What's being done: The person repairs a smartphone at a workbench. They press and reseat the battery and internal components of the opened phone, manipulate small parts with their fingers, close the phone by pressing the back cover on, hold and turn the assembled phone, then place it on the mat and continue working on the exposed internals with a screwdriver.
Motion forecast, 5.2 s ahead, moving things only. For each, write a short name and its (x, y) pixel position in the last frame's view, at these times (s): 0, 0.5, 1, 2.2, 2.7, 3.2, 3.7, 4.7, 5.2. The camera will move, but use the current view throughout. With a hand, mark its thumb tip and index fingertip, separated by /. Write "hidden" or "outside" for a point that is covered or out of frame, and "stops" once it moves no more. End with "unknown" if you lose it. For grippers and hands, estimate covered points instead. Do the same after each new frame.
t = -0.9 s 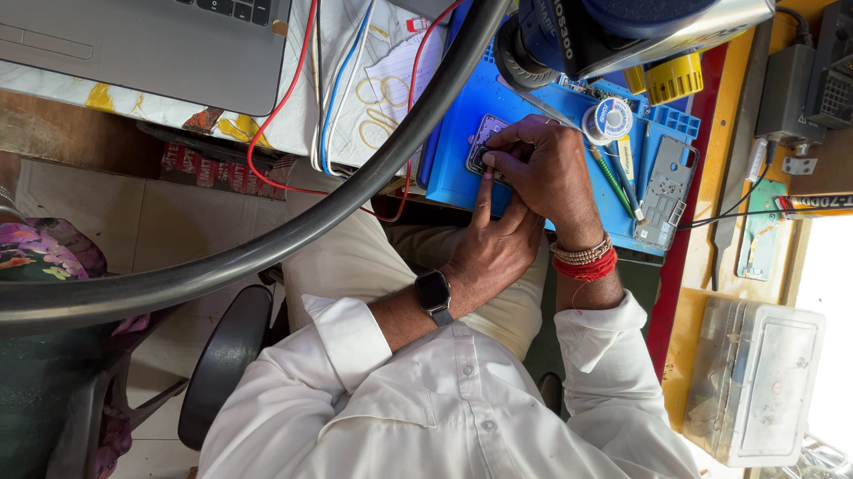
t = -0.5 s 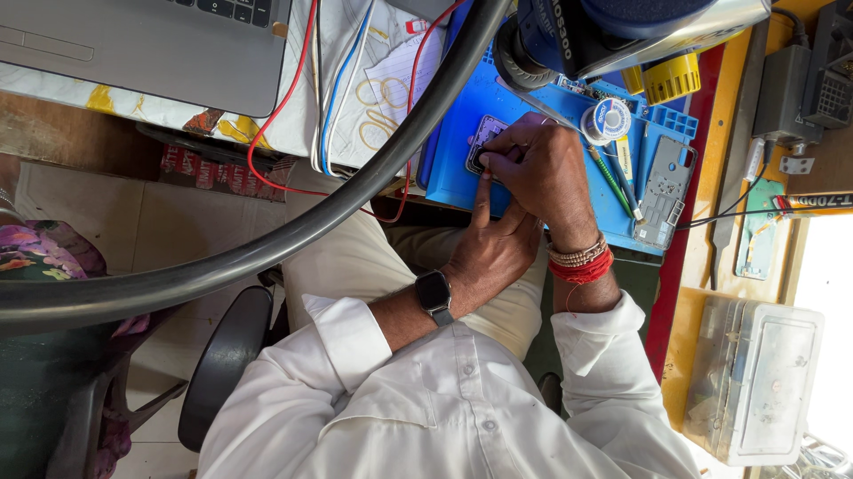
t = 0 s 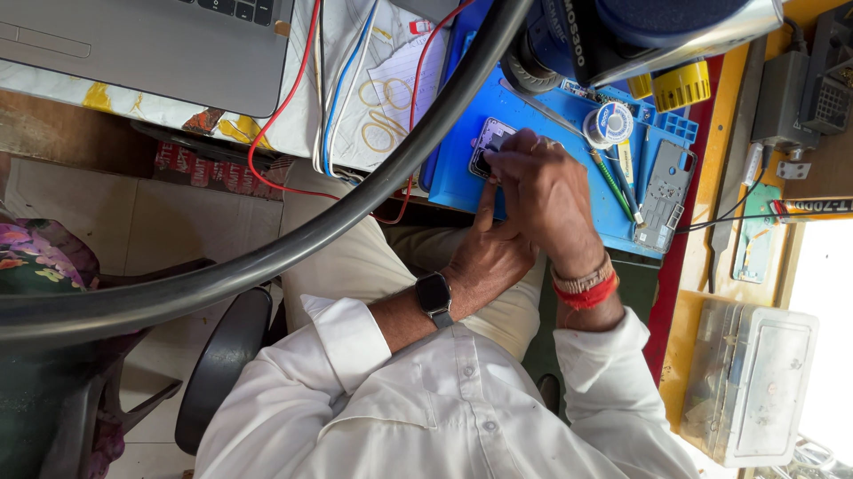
solder wire spool with blue and white label: (609, 124) (609, 124) (609, 124) (609, 124) (609, 124) (617, 116) (689, 67) (672, 74) (672, 74)
bunch of thin hand tools (green-handled knife, white tool, tweezers): (618, 182) (618, 182) (618, 182) (618, 182) (618, 182) (618, 182) (618, 182) (606, 162) (600, 154)
left hand: (523, 243)/(525, 216) (516, 240)/(537, 204) (525, 252)/(536, 188) (533, 240)/(544, 186) stops
right hand: (496, 167)/(487, 155) (496, 185)/(487, 167) (704, 257)/(727, 247) (642, 280)/(652, 274) (617, 198)/(655, 181) (599, 113)/(640, 89) (675, 44)/(718, 22) (590, 177)/(623, 157) (598, 165)/(619, 165)

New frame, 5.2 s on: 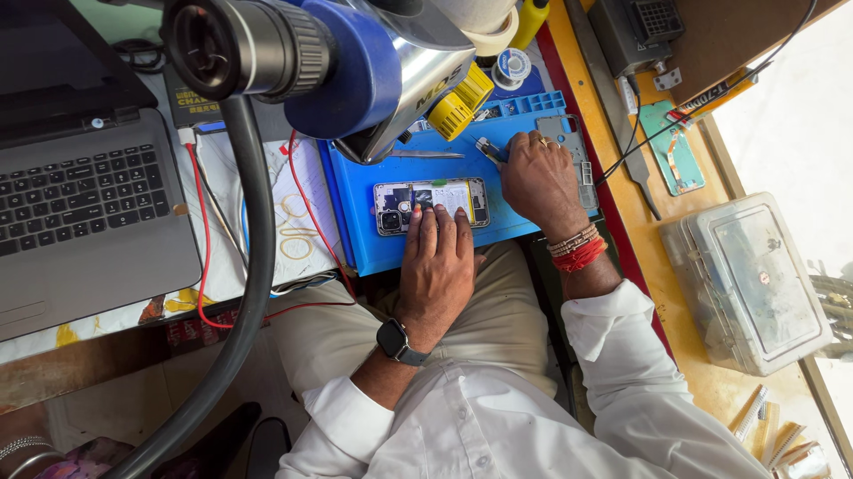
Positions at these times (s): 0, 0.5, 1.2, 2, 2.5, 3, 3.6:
bunch of thin hand tools (green-handled knife, white tool, tweezers): (496, 156) (456, 145) hidden hidden (429, 149) stops
left hand: (483, 257)/(459, 211) (481, 258)/(459, 210) (467, 246)/(456, 213) (475, 250)/(456, 209) (479, 261)/(458, 211) stops
right hand: (501, 165)/(518, 155) (467, 146)/(467, 133) (425, 142)/(421, 125) (437, 146)/(422, 134) (574, 178)/(579, 160) (543, 213)/(608, 171) (549, 209)/(619, 174)

